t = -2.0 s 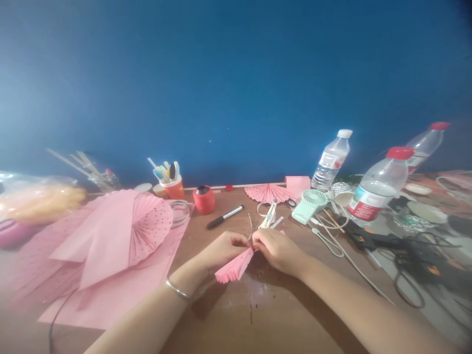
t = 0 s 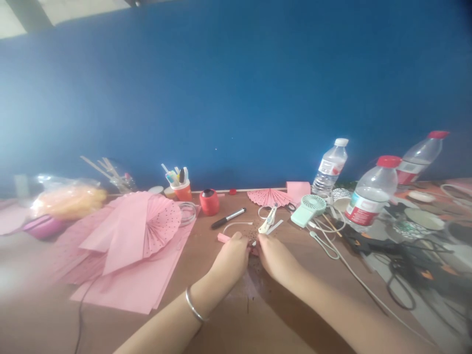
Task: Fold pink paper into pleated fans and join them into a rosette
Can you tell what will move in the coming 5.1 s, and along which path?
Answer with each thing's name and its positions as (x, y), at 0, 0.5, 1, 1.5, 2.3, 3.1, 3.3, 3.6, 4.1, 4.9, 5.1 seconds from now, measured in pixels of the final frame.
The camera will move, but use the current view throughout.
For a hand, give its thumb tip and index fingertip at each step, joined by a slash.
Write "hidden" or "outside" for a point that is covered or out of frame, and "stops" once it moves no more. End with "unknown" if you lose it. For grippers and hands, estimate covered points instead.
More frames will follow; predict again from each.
pleated pink paper strip: (252, 249) (255, 261) (251, 266) stops
thin curled white strip: (236, 223) (236, 223) (236, 223) (236, 223) (236, 223) (236, 223) (236, 223) (236, 223) (236, 223) (247, 212) (246, 210)
left hand: (247, 250)/(251, 256) (247, 255)/(249, 256) (248, 261)/(247, 257) (248, 261)/(246, 256) (240, 255)/(247, 259) (237, 255)/(238, 257) (239, 256)/(243, 258) (236, 257)/(240, 259) (239, 256)/(242, 255) (239, 203)/(237, 201) (262, 171)/(263, 169)
right hand: (259, 246)/(259, 250) (257, 246)/(256, 250) (252, 248)/(248, 246) (258, 254)/(257, 257) (255, 257)/(255, 263) stops

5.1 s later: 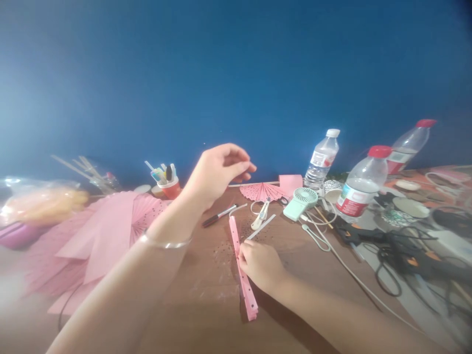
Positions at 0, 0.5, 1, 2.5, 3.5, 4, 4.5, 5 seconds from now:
left hand: (250, 168)/(251, 165) (231, 206)/(235, 210) (230, 254)/(232, 260) (234, 251)/(243, 251) (233, 249)/(238, 255) (233, 250)/(235, 255) (236, 255)/(241, 254) (234, 251)/(238, 255)

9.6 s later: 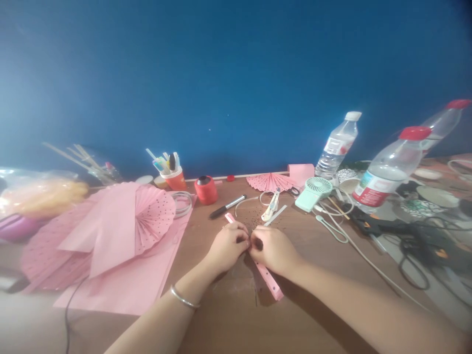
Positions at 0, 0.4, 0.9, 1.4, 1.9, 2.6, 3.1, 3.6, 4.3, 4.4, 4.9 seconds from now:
thin red thread: hidden hidden hidden hidden (261, 250) (296, 241) hidden hidden (247, 246) stops
right hand: (256, 246)/(257, 249) (255, 246)/(257, 245) (259, 242)/(259, 248) (258, 245)/(257, 249) (295, 260)/(291, 267) (325, 198)/(328, 204) (258, 244)/(255, 250) (257, 245)/(255, 249) (262, 247)/(262, 250) (266, 248)/(265, 250) (274, 246)/(273, 245)

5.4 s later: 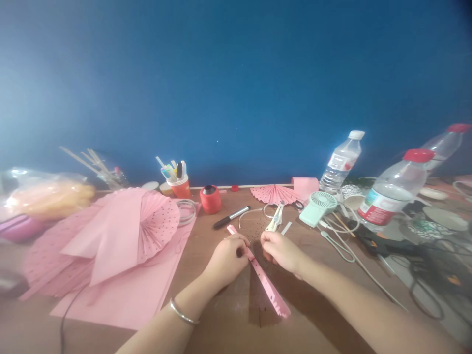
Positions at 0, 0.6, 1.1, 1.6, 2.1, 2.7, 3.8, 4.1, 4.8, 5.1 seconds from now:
left hand: (243, 256)/(248, 260) (246, 260)/(253, 265) (246, 259)/(253, 265) (245, 260)/(252, 266) (247, 259)/(255, 260) (249, 258)/(251, 260) (249, 260)/(251, 264) (248, 259)/(253, 261) (255, 262)/(260, 261) (254, 259)/(260, 262)
right hand: (267, 248)/(266, 251) (264, 253)/(264, 258) (261, 252)/(259, 254) (265, 253)/(264, 257) (263, 256)/(275, 265) (264, 259)/(274, 264) (263, 264)/(270, 264) (261, 264)/(268, 260) (261, 264)/(264, 257) (265, 253)/(263, 257)

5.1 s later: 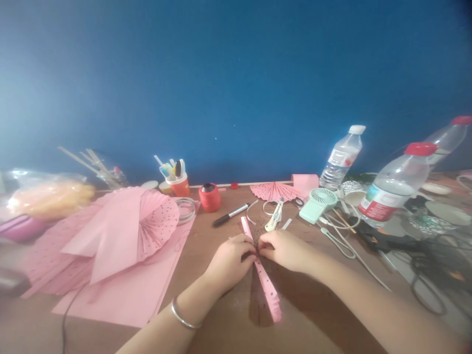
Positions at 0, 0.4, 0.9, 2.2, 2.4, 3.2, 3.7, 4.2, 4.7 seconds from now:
left hand: (254, 256)/(259, 259) (253, 256)/(260, 259) (254, 256)/(258, 259) (249, 254)/(254, 257) (250, 254)/(253, 256) (248, 251)/(249, 253) (249, 251)/(252, 252) (243, 253)/(254, 255) (251, 252)/(255, 257)
right hand: (264, 250)/(262, 255) (263, 237)/(259, 230) (270, 257)/(266, 262) (260, 253)/(258, 258) (259, 253)/(258, 256) (259, 252)/(257, 256) (258, 253)/(258, 259) (259, 253)/(255, 255) (259, 252)/(256, 254)

